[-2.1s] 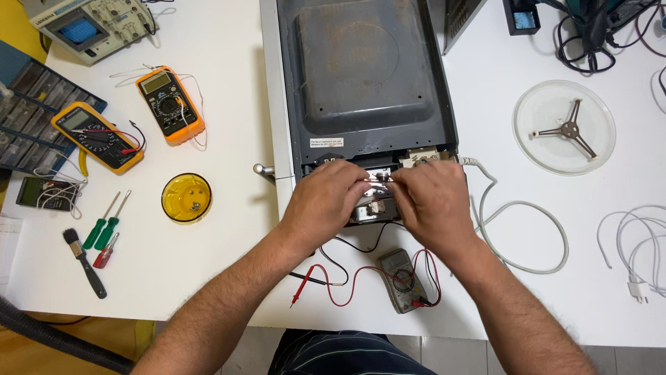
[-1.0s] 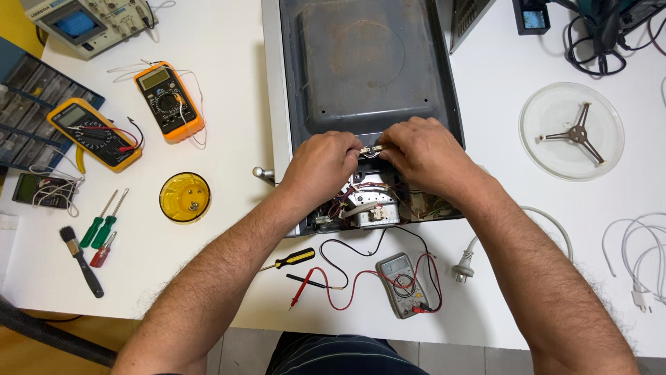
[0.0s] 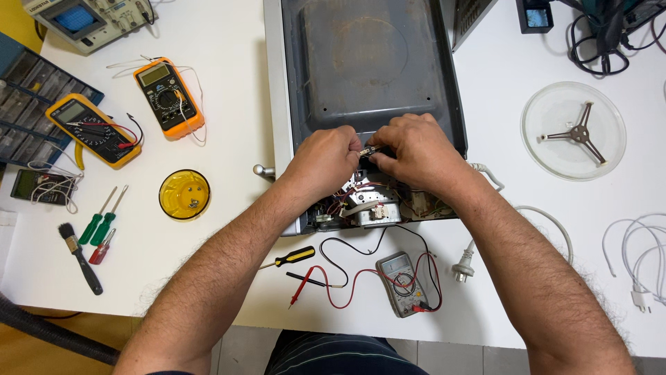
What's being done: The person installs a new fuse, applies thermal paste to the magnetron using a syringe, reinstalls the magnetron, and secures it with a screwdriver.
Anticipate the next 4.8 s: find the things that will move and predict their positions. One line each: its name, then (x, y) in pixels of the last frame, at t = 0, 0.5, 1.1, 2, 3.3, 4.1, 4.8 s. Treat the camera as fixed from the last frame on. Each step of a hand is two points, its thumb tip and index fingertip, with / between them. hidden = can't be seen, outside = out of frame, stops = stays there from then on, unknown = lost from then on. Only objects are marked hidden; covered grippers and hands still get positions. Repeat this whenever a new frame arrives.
right hand: (373, 157)/(371, 145) (375, 158)/(375, 148) (377, 160)/(377, 148) (376, 158)/(377, 149) (388, 140)/(382, 142) (387, 156)/(386, 146) (377, 161)/(377, 147)

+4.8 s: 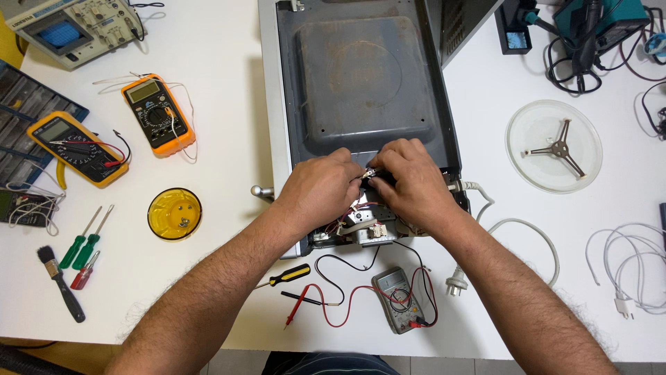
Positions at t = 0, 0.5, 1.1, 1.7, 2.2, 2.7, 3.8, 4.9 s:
left hand: (355, 179)/(358, 173) (351, 181)/(354, 177) (353, 188)/(352, 193) (352, 185)/(345, 191) (356, 188)/(363, 174) (366, 184)/(366, 166) (369, 175)/(364, 171) (363, 169)/(357, 181)
right hand: (374, 181)/(374, 167) (372, 179)/(372, 168) (375, 180)/(376, 170) (376, 180)/(378, 172) (375, 176)/(380, 168) (390, 162)/(389, 161) (391, 167)/(393, 165) (381, 281)/(380, 279)

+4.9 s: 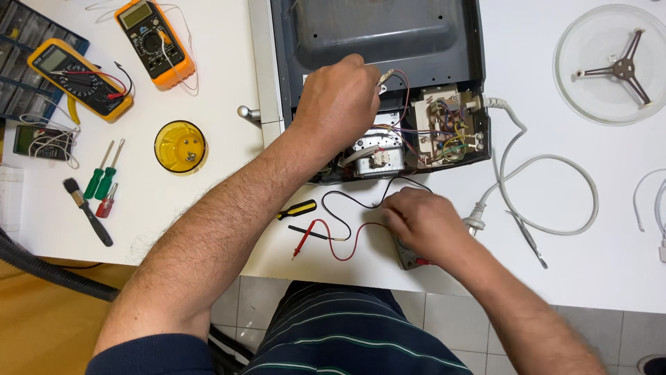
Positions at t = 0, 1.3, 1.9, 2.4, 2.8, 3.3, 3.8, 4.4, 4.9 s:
yellow and black screwdriver: (288, 213) (296, 211) (322, 226) (353, 278) (385, 299) (409, 306) (332, 129) (350, 82) (353, 79)
small wired thermal fuse: (381, 83) (374, 88) (374, 88) (374, 88) (374, 88) (374, 88) (378, 86) (380, 98) (383, 93)
small metal screw: hidden hidden hidden hidden (420, 232) (435, 235) (406, 123) hidden hidden
left hand: (366, 85)/(358, 100) (293, 223)/(292, 207) (323, 231)/(326, 217) (374, 241)/(372, 220) (414, 246)/(429, 230) (431, 243)/(429, 244) (367, 138)/(368, 93) (366, 96)/(364, 75) (369, 93)/(362, 78)
right hand: (384, 213)/(384, 211) (369, 211)/(376, 203) (369, 219)/(367, 217) (404, 222)/(407, 220) (421, 229)/(437, 219) (438, 237)/(433, 229) (417, 123)/(411, 117) (386, 128)/(384, 131) (400, 118)/(395, 117)

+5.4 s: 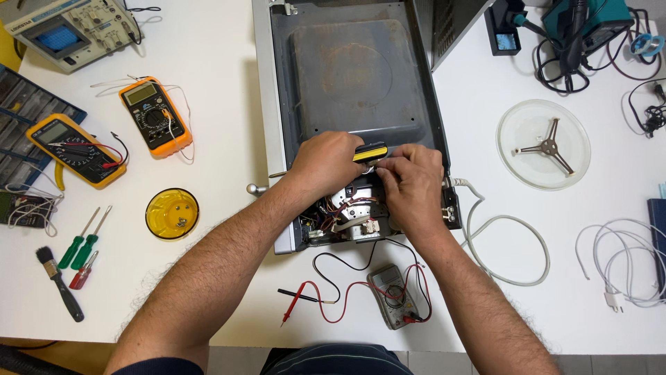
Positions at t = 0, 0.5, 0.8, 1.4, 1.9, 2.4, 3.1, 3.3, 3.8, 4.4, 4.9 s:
left hand: (359, 168)/(360, 153) (365, 164)/(359, 153) (363, 165)/(356, 156) (365, 167)/(356, 158) (362, 167)/(354, 159) (362, 165)/(354, 159) (361, 166)/(354, 157) (361, 164)/(355, 155) (362, 171)/(355, 159) (366, 168)/(359, 157) (374, 164)/(360, 154)

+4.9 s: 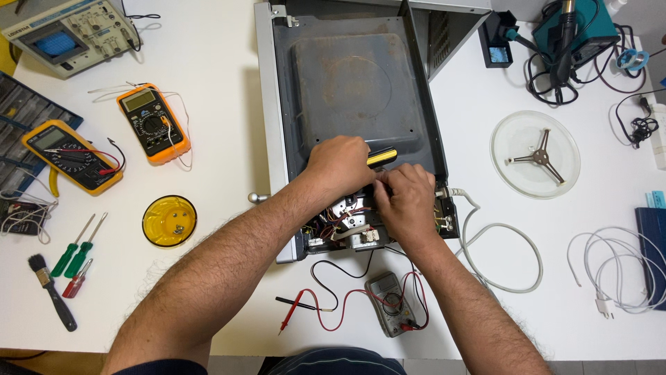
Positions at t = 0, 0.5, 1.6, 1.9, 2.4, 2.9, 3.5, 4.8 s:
yellow and black screwdriver: (359, 165) (361, 160) (465, 129) (453, 142) (419, 162) (417, 165) (395, 161) (396, 161)
left hand: (374, 174)/(361, 164) (375, 175)/(359, 163) (369, 177)/(358, 175) stops
right hand: (378, 185)/(378, 182) (378, 185)/(378, 181) (511, 124)/(550, 93) (475, 138)/(526, 82) (435, 161)/(458, 117) (438, 165)/(459, 125) (403, 155)/(419, 109) (397, 141)/(426, 93)

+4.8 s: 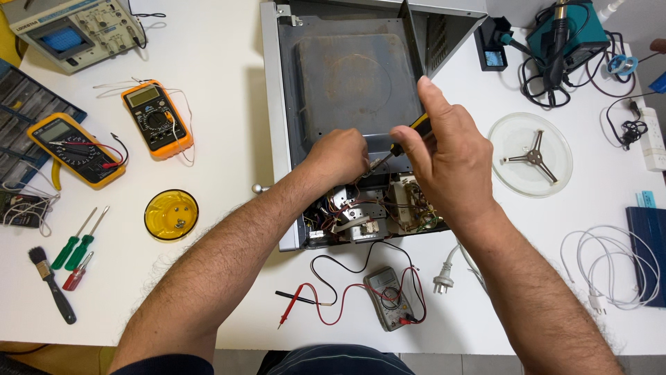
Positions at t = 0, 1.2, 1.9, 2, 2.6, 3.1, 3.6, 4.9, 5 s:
left hand: (363, 164)/(362, 169) (349, 164)/(348, 158) (343, 177)/(346, 165) (344, 177)/(347, 163) (346, 179)/(350, 166) (345, 179)/(349, 175) stops
right hand: (397, 130)/(426, 83) (398, 140)/(403, 92) (386, 145)/(401, 96) (399, 142)/(404, 90) (388, 144)/(412, 89) (401, 142)/(406, 94) (397, 144)/(410, 87) (401, 140)/(408, 92) (405, 142)/(403, 94)

